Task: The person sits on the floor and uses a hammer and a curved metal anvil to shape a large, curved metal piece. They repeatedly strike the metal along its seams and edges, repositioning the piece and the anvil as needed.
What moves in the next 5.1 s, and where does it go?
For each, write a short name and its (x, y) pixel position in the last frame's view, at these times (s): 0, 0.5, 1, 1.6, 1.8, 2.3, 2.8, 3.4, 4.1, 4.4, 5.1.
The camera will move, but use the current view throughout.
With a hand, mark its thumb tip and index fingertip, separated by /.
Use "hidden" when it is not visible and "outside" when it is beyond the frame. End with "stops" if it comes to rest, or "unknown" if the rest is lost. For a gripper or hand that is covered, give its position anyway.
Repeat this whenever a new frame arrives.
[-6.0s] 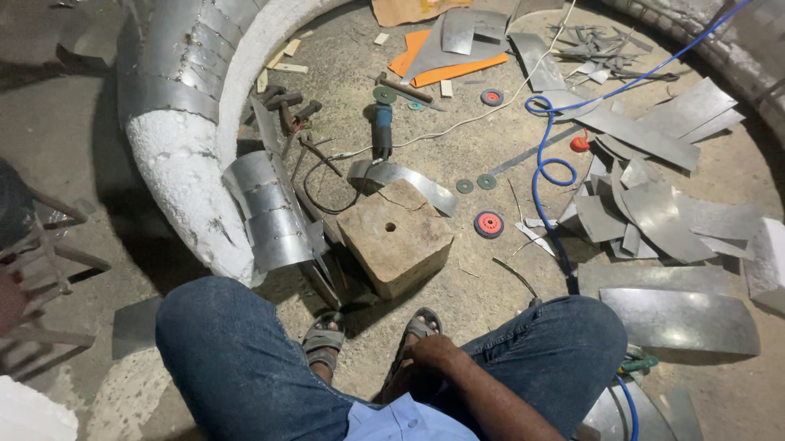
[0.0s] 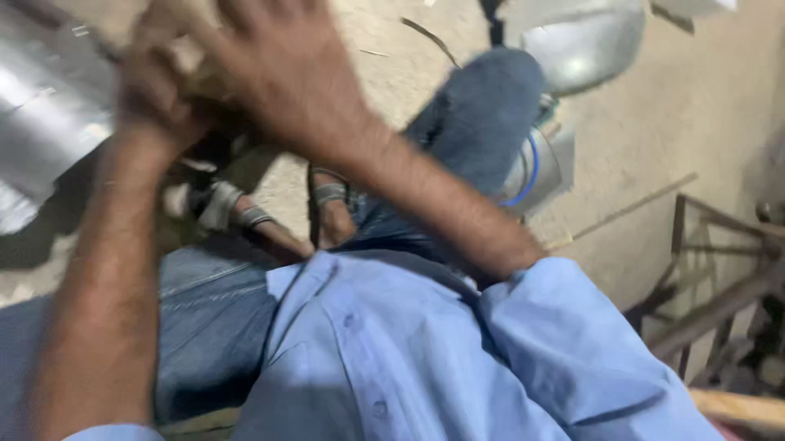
wooden-handled sledge hammer: hidden (477, 211) (486, 209) (551, 133) (475, 85) (439, 146) (434, 139) (463, 18) outside outside outside
T-shaped metal stake anvil: hidden (228, 19) outside outside outside outside outside outside outside outside outside
left hand: (239, 77)/(189, 13) (179, 17)/(158, 4) outside outside outside outside outside outside outside outside (252, 6)/outside

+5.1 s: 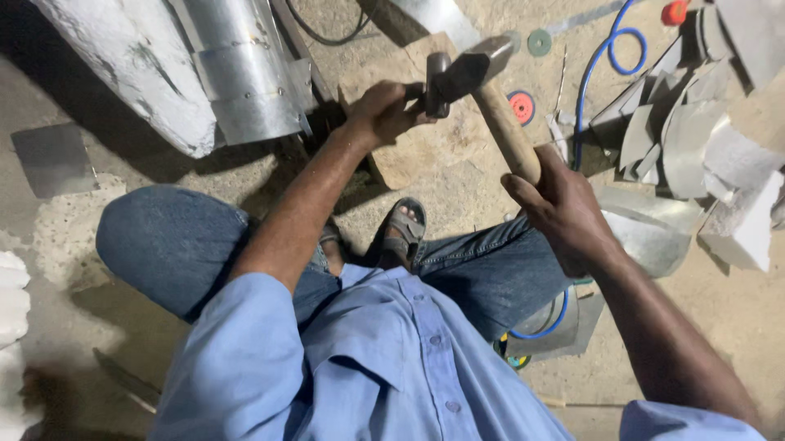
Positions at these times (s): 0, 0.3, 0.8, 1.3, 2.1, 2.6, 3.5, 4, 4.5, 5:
wooden-handled sledge hammer: (505, 129) (707, 124) (552, 142) (515, 140) (488, 155) (462, 178) (478, 167) stops
curved welded sheet metal piece: (243, 59) (243, 59) (243, 59) (243, 59) (243, 59) (222, 28) (299, 17) (285, 14) (232, 42) (381, 113)
left hand: (430, 119)/(429, 101) (429, 121)/(426, 94) (432, 118)/(427, 101) (421, 118)/(419, 102) (236, 113)/(236, 125) (211, 103)/(233, 93) outside outside outside (302, 40)/(328, 38)
right hand: (517, 182)/(533, 181) (622, 176)/(627, 150) (538, 200)/(546, 192) (505, 190)/(514, 186) (463, 168)/(482, 147) (442, 213)/(443, 195) (420, 248)/(417, 228) (420, 241)/(410, 229) (404, 224)/(400, 207) (459, 188)/(451, 162)

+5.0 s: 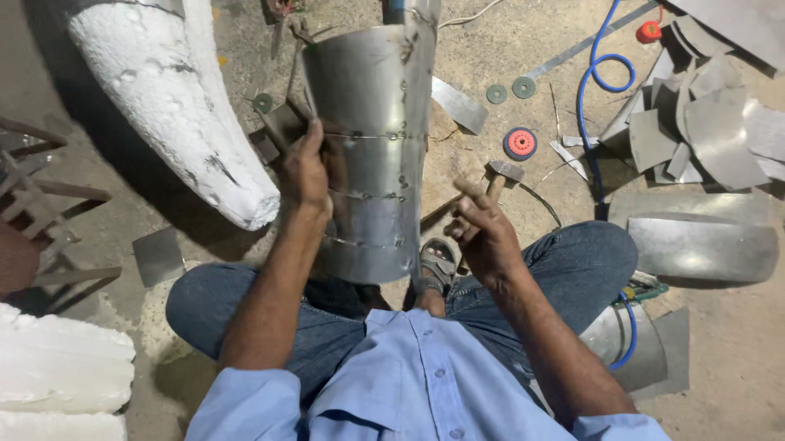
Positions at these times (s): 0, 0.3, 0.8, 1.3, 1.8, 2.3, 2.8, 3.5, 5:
wooden-handled sledge hammer: (495, 190) (495, 190) (495, 190) (495, 190) (494, 196) (511, 193) (532, 195) (497, 145) (519, 146)
curved welded sheet metal piece: (368, 153) (340, 150) (371, 154) (418, 158) (421, 170) (419, 164) (419, 168) (431, 169) (420, 185)
left hand: (307, 119)/(328, 116) (294, 112)/(311, 110) (314, 142)/(338, 134) (371, 136)/(391, 143) (369, 162)/(388, 167) (369, 152)/(390, 158) (370, 150)/(389, 150) (382, 149)/(381, 155) (370, 165)/(397, 170)
right hand: (459, 207)/(452, 190) (434, 214)/(426, 205) (432, 201)/(418, 216) (477, 202)/(464, 219) (473, 224)/(494, 212) (506, 214)/(509, 218) (524, 241)/(532, 231) (498, 187)/(519, 174) (516, 189)/(525, 188)

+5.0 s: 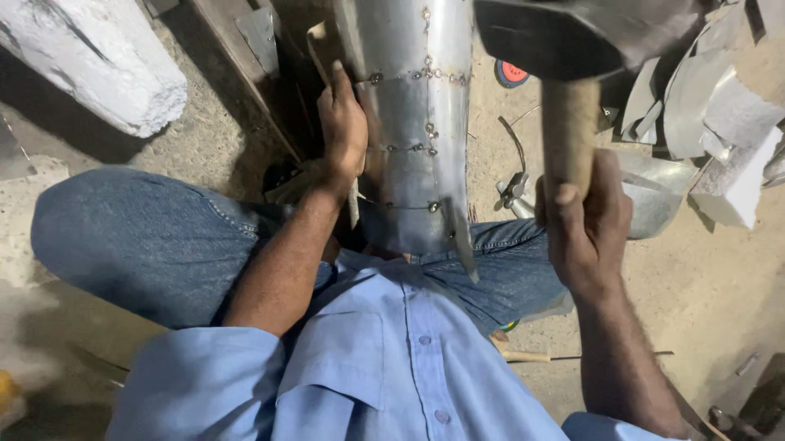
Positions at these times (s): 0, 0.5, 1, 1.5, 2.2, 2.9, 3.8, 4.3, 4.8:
wooden-handled sledge hammer: (570, 116) (589, 149) (556, 135) (502, 117) (549, 120) (644, 71) (613, 80) (575, 85) (505, 72)
curved welded sheet metal piece: (411, 123) (412, 124) (416, 132) (416, 146) (422, 140) (418, 154) (421, 141) (422, 130) (419, 123)
left hand: (335, 63)/(369, 75) (340, 71)/(369, 82) (347, 86)/(374, 96) (351, 107)/(375, 110) (356, 104)/(374, 110) (355, 114)/(385, 116) (351, 103)/(384, 106) (350, 90)/(377, 89) (349, 83)/(375, 81)
right hand: (555, 184)/(550, 168) (546, 185)/(551, 159) (538, 181)/(546, 157) (529, 167)/(531, 167) (548, 177)/(545, 171) (578, 120)/(582, 94) (560, 132)/(572, 117) (549, 144)/(563, 127) (524, 126)/(541, 121)

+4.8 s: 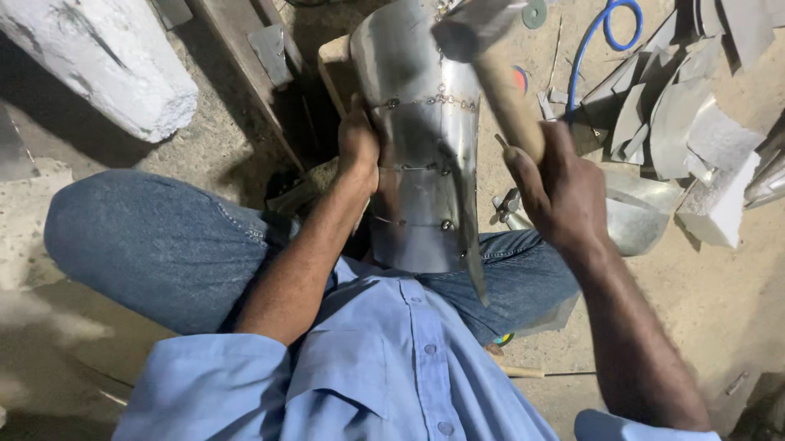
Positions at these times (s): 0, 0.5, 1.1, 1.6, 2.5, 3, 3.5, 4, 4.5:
wooden-handled sledge hammer: (505, 92) (502, 90) (581, 85) (581, 92) (592, 93) (606, 86) (609, 127) (597, 113) (546, 114)
curved welded sheet metal piece: (420, 137) (421, 127) (426, 120) (424, 111) (424, 87) (425, 79) (422, 79) (425, 65) (428, 80)
left hand: (355, 98)/(379, 97) (354, 85)/(380, 86) (353, 78)/(379, 82) (354, 67)/(384, 63) (351, 40)/(379, 48) (350, 24)/(370, 43) (352, 12)/(377, 23) outside/(367, 4) (352, 7)/(360, 21)
right hand: (522, 141)/(537, 138) (522, 142)/(534, 137) (573, 136)/(563, 135) (577, 149)/(565, 145) (585, 143)/(569, 138) (592, 143)/(578, 133) (587, 186)/(582, 158) (569, 159)/(570, 137) (552, 172)/(555, 151)

